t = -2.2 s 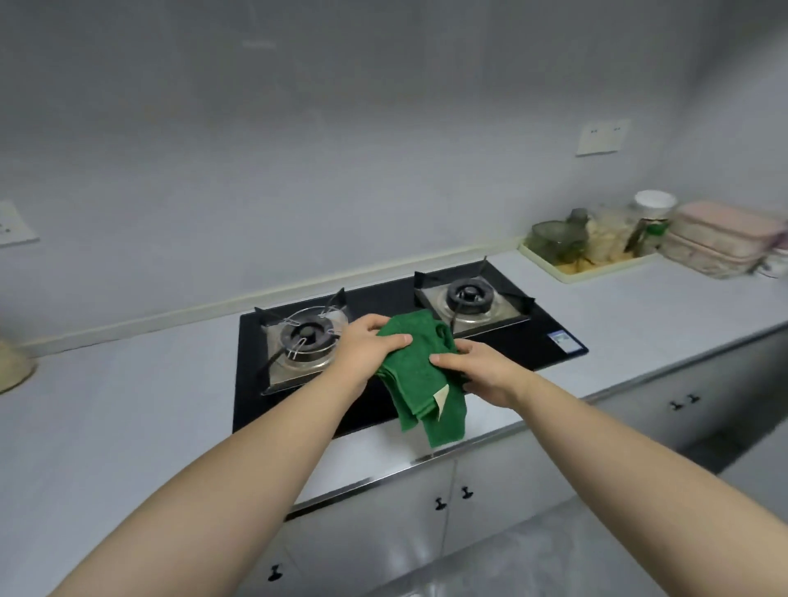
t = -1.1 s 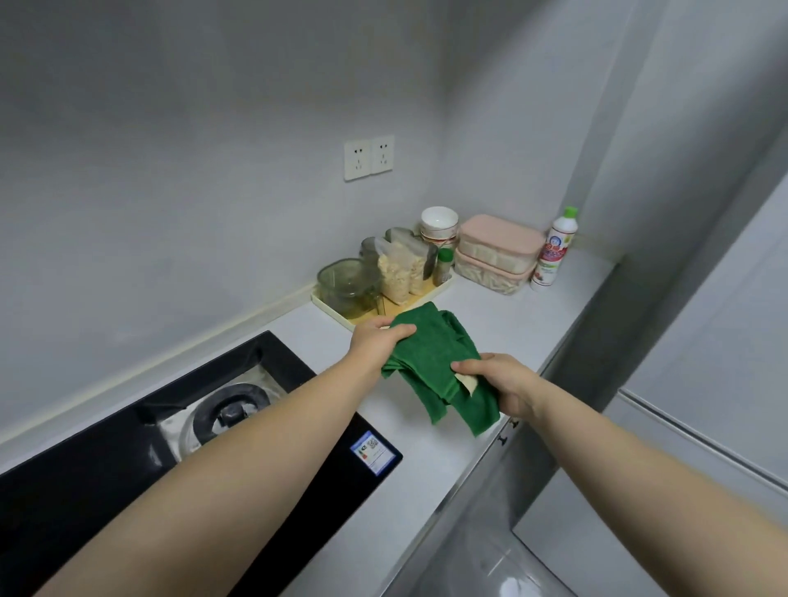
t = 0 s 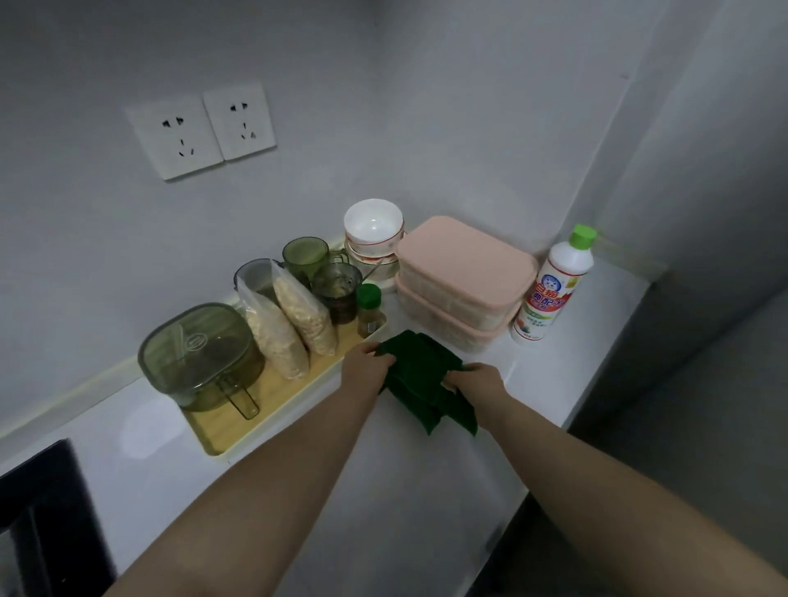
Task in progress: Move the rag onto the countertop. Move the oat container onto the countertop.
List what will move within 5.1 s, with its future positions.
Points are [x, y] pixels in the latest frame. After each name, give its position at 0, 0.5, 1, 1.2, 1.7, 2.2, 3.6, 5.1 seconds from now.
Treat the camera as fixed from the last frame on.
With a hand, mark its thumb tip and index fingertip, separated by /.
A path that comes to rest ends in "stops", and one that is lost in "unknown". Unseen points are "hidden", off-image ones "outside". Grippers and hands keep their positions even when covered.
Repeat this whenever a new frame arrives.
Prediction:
green rag: [425, 379] [426, 373] [414, 376] [414, 373] [439, 364] [424, 369] stops
left hand: [394, 356]/[380, 343] [394, 355]/[387, 342] [380, 360]/[376, 345] [380, 358]/[382, 346] [307, 386]/[314, 361] outside unknown
right hand: [444, 383]/[447, 379] [448, 365]/[455, 358] [433, 366]/[453, 375] [443, 371]/[459, 369] [378, 384]/[379, 354] outside/[16, 580] unknown

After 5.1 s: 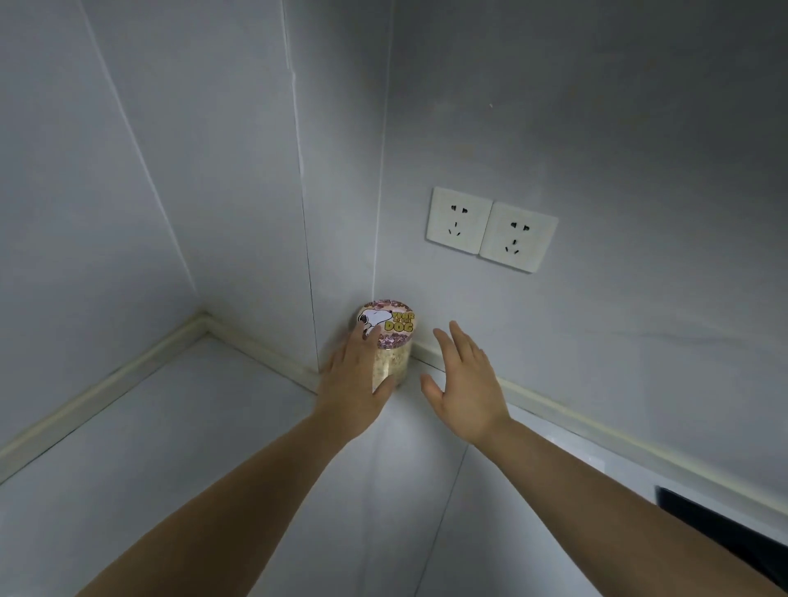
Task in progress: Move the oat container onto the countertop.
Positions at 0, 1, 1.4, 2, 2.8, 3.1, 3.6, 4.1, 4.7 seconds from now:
oat jar with cartoon lid: [388, 345] [387, 344] [403, 356] [486, 402] outside outside hidden hidden hidden
left hand: [394, 374]/[377, 325] [389, 366]/[370, 321] [407, 374]/[391, 332] [486, 389]/[475, 355] outside outside unknown
right hand: [421, 371]/[436, 330] [391, 370]/[400, 327] [408, 380]/[416, 337] [505, 399]/[502, 353] outside outside unknown

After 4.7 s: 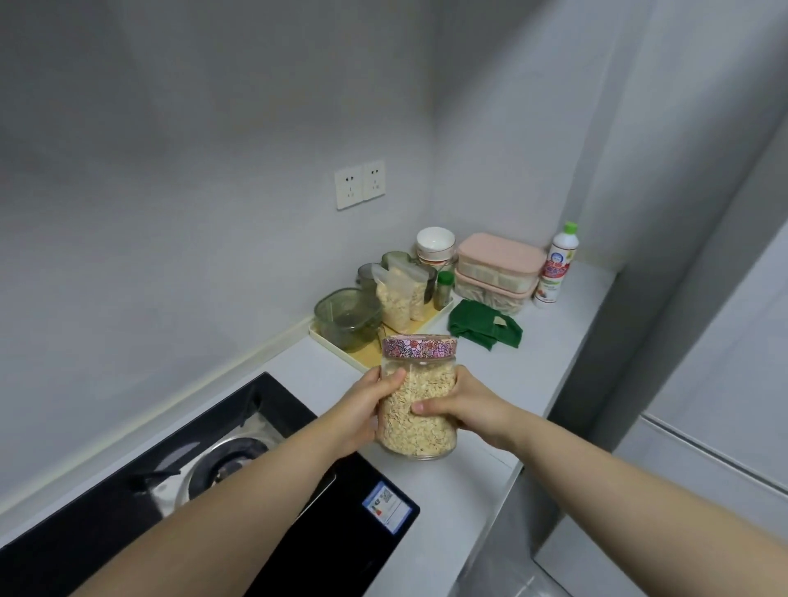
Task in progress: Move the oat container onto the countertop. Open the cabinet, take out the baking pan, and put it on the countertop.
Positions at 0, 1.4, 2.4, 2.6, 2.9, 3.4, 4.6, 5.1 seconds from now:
oat jar with cartoon lid: [417, 396] [456, 326] [446, 324] [447, 324] [452, 322] [472, 320] hidden hidden
left hand: [412, 369]/[412, 369] [457, 344]/[438, 314] [446, 346]/[427, 316] [446, 345]/[428, 315] [453, 339]/[426, 306] [457, 282]/[445, 253] outside outside
right hand: [409, 413]/[407, 380] [461, 351]/[459, 310] [452, 350]/[450, 313] [453, 351]/[449, 313] [466, 336]/[459, 306] [483, 285]/[475, 253] outside outside

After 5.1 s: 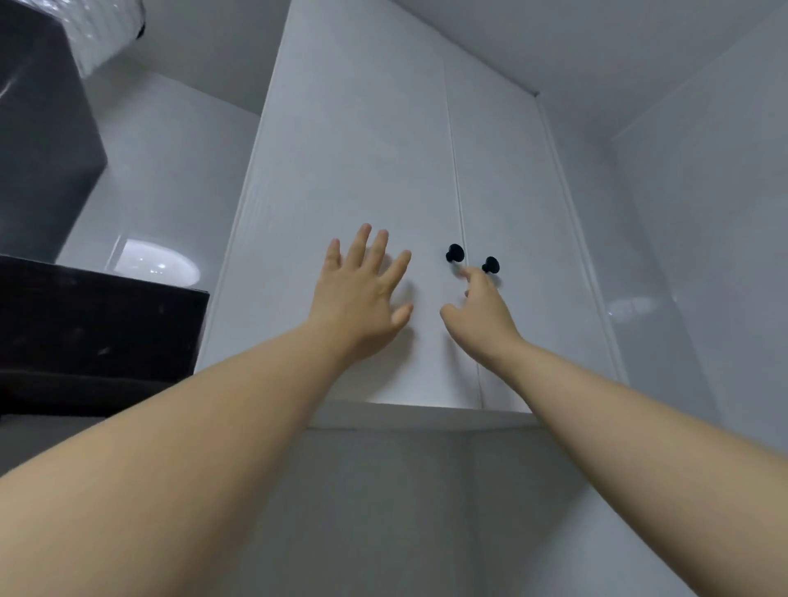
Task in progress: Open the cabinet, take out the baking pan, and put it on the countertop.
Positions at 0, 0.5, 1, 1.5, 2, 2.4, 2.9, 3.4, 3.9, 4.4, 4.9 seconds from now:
white cabinet door with black knob: [351, 203] [352, 216] [356, 202] [382, 151] outside outside outside outside outside stops
left hand: [410, 295]/[406, 240] [410, 293]/[404, 232] [412, 301]/[406, 235] [422, 345]/[414, 255] [422, 355]/[419, 199] [341, 333]/[351, 180] [277, 328]/[254, 152] [203, 306]/[206, 216] [246, 390]/[241, 414] [381, 386]/[403, 378] [422, 379]/[436, 363]
right hand: [448, 305]/[459, 266] [444, 251]/[445, 252] [460, 244]/[458, 242] [497, 183]/[492, 173] [543, 118]/[564, 38] [497, 109]/[501, 150] [339, 20]/[329, 17] outside/[184, 12] [412, 106]/[359, 148] [524, 369]/[527, 352] [477, 380]/[508, 347]

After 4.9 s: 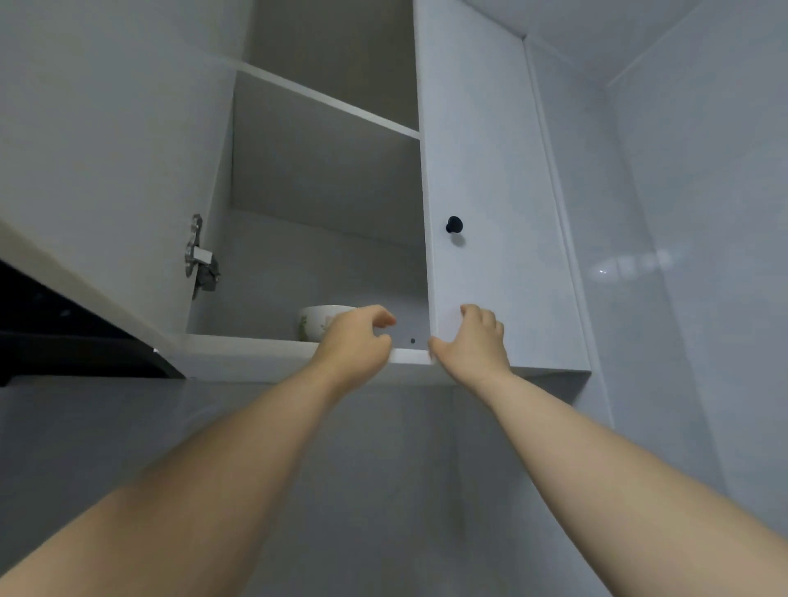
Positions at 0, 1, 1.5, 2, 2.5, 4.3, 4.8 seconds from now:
white cabinet door with black knob: [495, 191] [521, 176] [568, 171] [583, 191] [614, 203] [552, 224] [552, 224]
left hand: [376, 333]/[393, 318] [457, 351]/[476, 326] [565, 372]/[584, 338] [560, 384]/[595, 331] [589, 383]/[620, 325] [475, 340]/[501, 314] [321, 307]/[321, 271]
right hand: [433, 333]/[466, 302] [525, 308]/[530, 307] [599, 290]/[595, 293] [646, 286]/[642, 290] [743, 279]/[726, 315] [583, 337]/[565, 330] [407, 297]/[403, 304]

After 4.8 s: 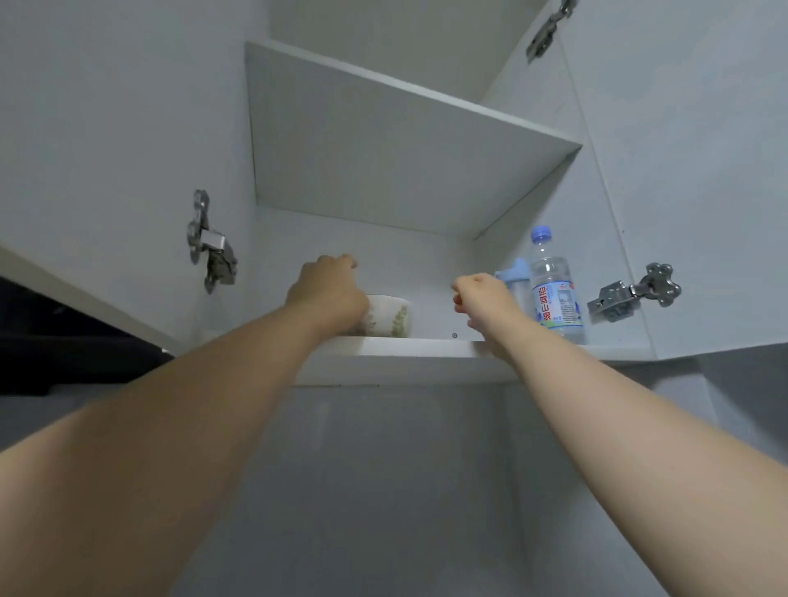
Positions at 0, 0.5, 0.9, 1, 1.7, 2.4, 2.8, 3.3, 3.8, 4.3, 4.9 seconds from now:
white floral bowl: [382, 316] [370, 313] [394, 309] [400, 308] [497, 315] [501, 316] [520, 309] [520, 309] [520, 309] [520, 309] [502, 317]
dark baking pan: hidden hidden hidden hidden hidden hidden hidden hidden [381, 335] [396, 332] [420, 335]
left hand: [353, 299]/[351, 260] [347, 320]/[347, 316] [370, 338]/[375, 308] [373, 337]/[372, 296] [345, 326]/[335, 326] [347, 330]/[342, 338] [354, 328]/[339, 333] [336, 314]/[320, 321] [338, 302]/[306, 330] [367, 319]/[350, 329] [416, 331]/[411, 316]
right hand: [451, 282]/[447, 290] [375, 312]/[390, 306] [396, 306]/[418, 305] [402, 302]/[428, 302] [480, 307]/[511, 304] [485, 311]/[522, 295] [461, 284]/[461, 274] [418, 317]/[430, 340] [417, 296]/[420, 334] [494, 277]/[477, 302] [496, 310]/[512, 286]

